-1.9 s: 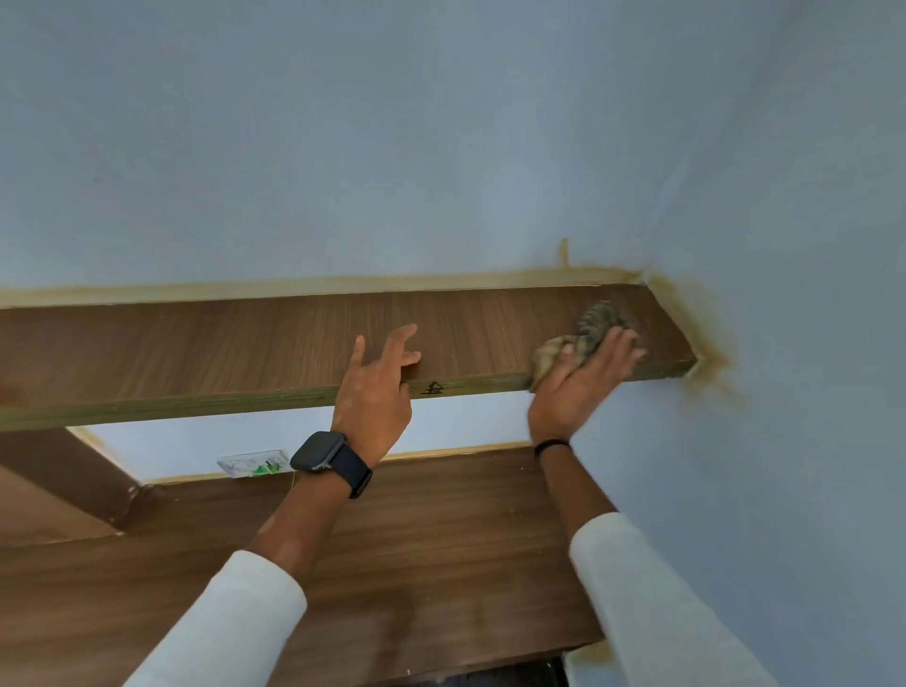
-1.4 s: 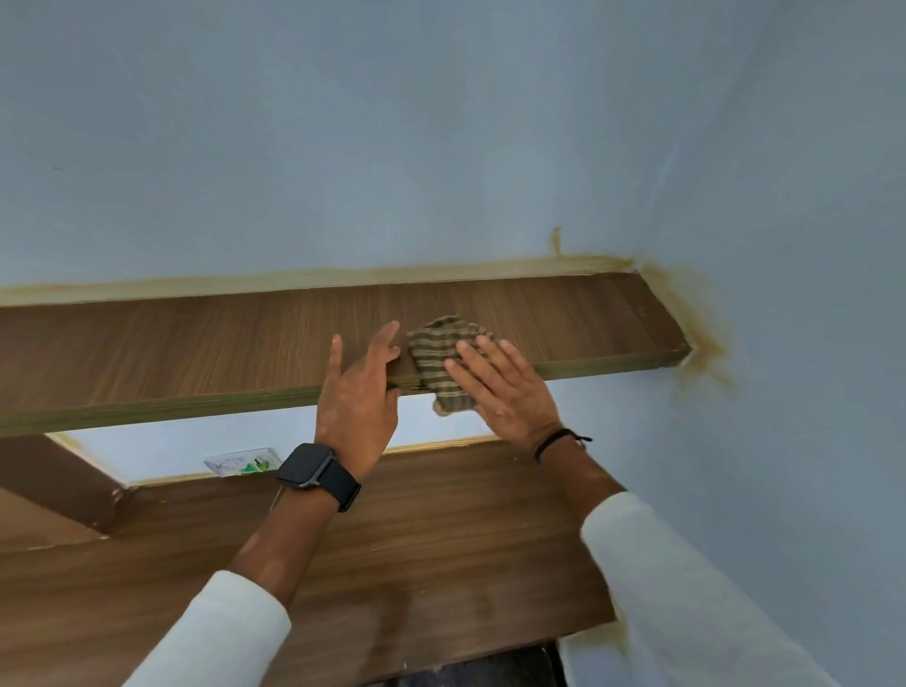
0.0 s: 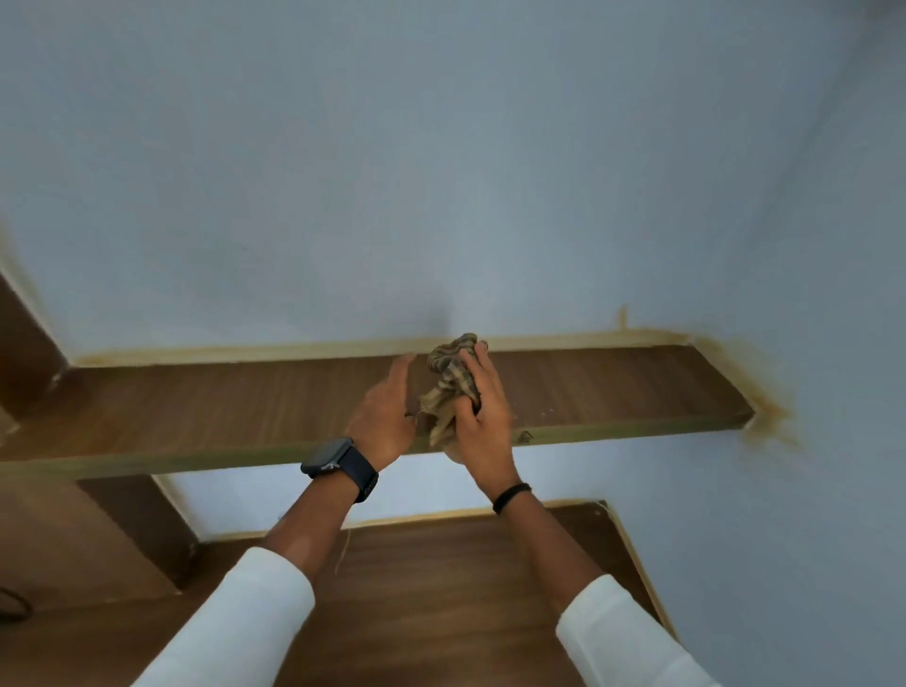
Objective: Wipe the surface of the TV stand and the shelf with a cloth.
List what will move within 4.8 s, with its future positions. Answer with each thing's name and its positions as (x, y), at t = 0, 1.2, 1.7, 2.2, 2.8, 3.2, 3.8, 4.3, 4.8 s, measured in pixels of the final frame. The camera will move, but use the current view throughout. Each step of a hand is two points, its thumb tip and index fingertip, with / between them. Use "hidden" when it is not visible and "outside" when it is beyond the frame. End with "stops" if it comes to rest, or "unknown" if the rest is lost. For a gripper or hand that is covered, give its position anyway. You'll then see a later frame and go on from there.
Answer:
beige checked cloth: (449, 385) outside outside outside outside outside outside outside outside
left hand: (415, 414)/(415, 351) outside outside outside outside outside outside outside outside

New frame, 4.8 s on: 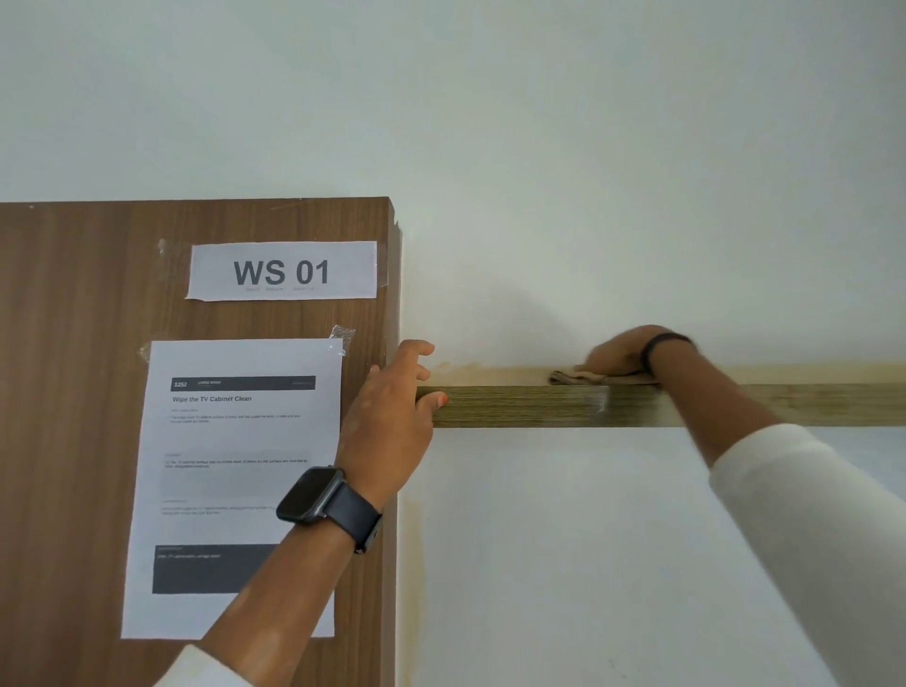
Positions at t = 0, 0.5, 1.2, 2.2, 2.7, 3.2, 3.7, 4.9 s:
beige checked cloth: (592, 377) (491, 375) (655, 382) (826, 397) (674, 398) outside (654, 376) (733, 381)
left hand: (439, 388)/(431, 338) (470, 387)/(456, 319) (498, 419)/(524, 326) (598, 418)/(599, 330) (630, 409)/(613, 329) (713, 394)/(708, 318) (715, 401)/(679, 323) (754, 416)/(757, 357)
right hand: (578, 373)/(592, 394) (477, 370)/(494, 396) (613, 357)/(618, 377) (828, 349)/(814, 377) (633, 362)/(631, 395) outside (645, 372)/(648, 398) (697, 368)/(700, 396)

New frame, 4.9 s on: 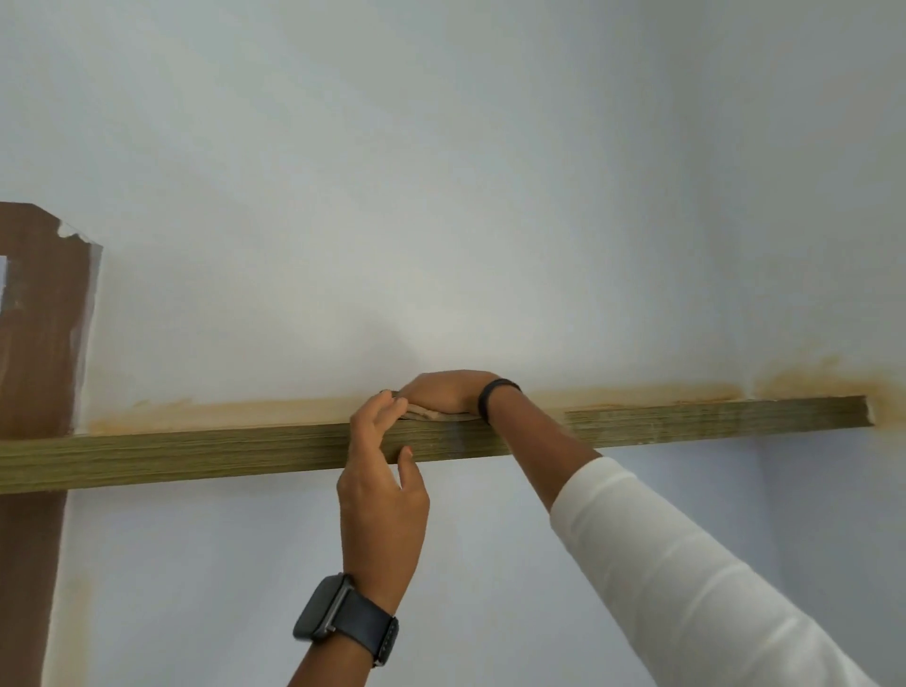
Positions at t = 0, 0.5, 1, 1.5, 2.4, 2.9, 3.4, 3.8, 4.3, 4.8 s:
beige checked cloth: (429, 412) (710, 400) (542, 414) (675, 410) (555, 403) (665, 394) (732, 394) (705, 413) (796, 400) (766, 402)
left hand: (403, 452)/(392, 394) (525, 433)/(518, 394) (506, 434)/(506, 392) (618, 437)/(612, 391) (605, 422)/(590, 389) (661, 424)/(669, 395) (707, 427)/(711, 405) (704, 424)/(694, 391) (702, 422)/(691, 393) (674, 434)/(691, 381)
right hand: (389, 401)/(405, 428) (688, 384)/(694, 400) (558, 378)/(560, 400) (690, 395)/(675, 383) (532, 398)/(538, 417) (663, 385)/(666, 396) (738, 386)/(739, 391) (683, 381)/(677, 402) (817, 380)/(802, 388) (730, 395)/(757, 378)

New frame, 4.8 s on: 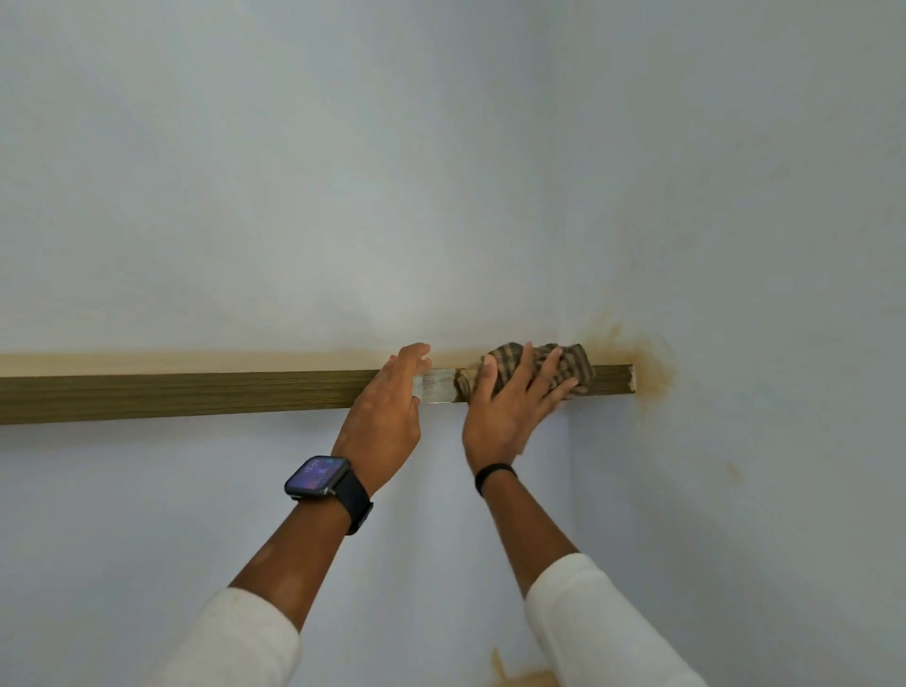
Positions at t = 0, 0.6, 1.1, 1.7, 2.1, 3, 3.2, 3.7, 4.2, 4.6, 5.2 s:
beige checked cloth: (527, 368) (368, 433) outside outside hidden hidden hidden hidden hidden hidden hidden
left hand: (412, 397)/(428, 345) (328, 448)/(337, 391) (303, 615)/(288, 610) outside unknown
right hand: (490, 360)/(528, 345) (357, 447)/(359, 399) (369, 628)/(307, 641) outside unknown

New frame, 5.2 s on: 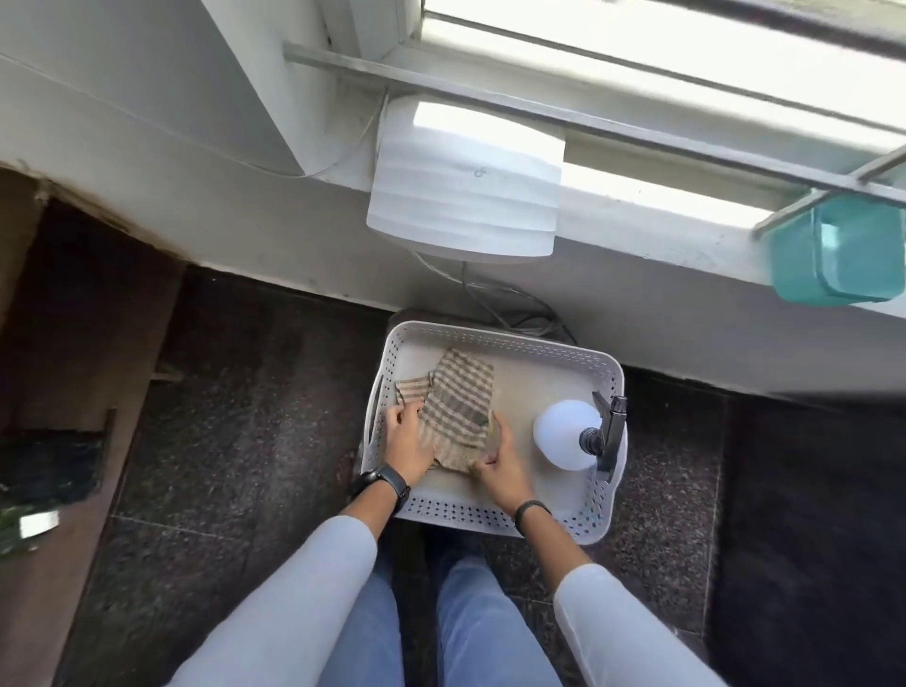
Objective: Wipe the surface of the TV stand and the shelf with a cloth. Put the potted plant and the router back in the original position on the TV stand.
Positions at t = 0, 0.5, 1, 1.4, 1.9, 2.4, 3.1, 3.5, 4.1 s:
black router with antennas: (52, 466) (52, 466) (52, 466) (52, 466) (52, 466) (52, 466) (52, 466) (52, 466) (38, 483)
left hand: (430, 439)/(427, 404) (431, 422)/(420, 423) (405, 452)/(411, 452) (397, 474)/(405, 443) (312, 524)/(315, 496) outside outside outside (188, 590)/(192, 587)
right hand: (473, 466)/(488, 413) (451, 410)/(451, 378) (420, 434)/(412, 414) (452, 456)/(435, 430) (353, 487)/(333, 494) outside outside outside (57, 489)/(82, 456)

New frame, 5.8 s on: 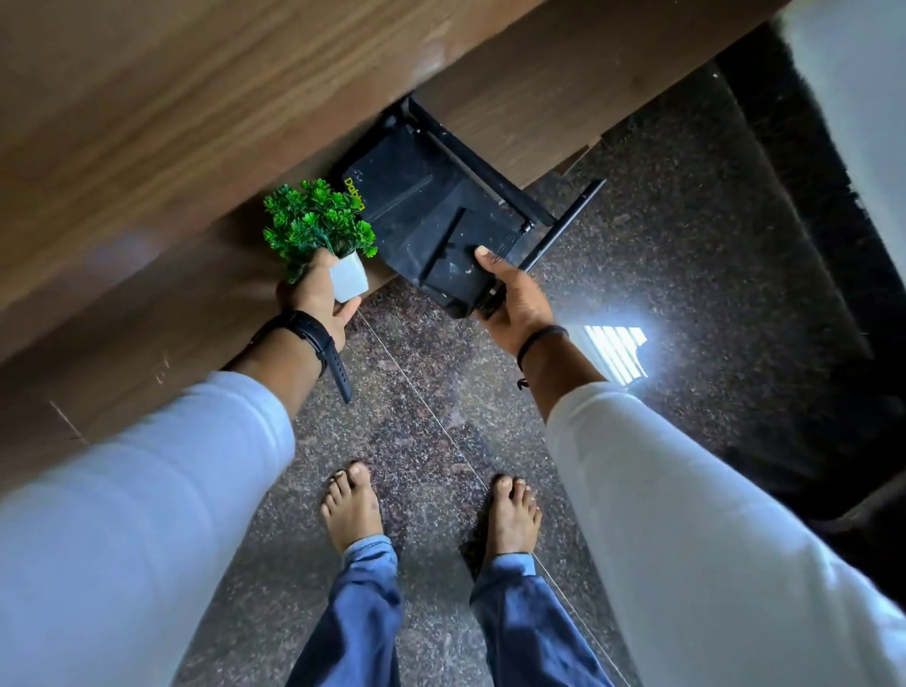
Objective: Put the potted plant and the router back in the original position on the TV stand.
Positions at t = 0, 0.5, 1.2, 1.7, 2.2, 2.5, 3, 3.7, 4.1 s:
small green plant in white pot: (324, 238) (411, 326) hidden hidden hidden hidden hidden hidden hidden
black router with antennas: (436, 220) (608, 314) hidden hidden hidden outside outside hidden hidden
left hand: (334, 410)/(366, 438) (414, 341)/(397, 363) unknown
right hand: (469, 259)/(469, 260) (634, 364)/(635, 362) unknown

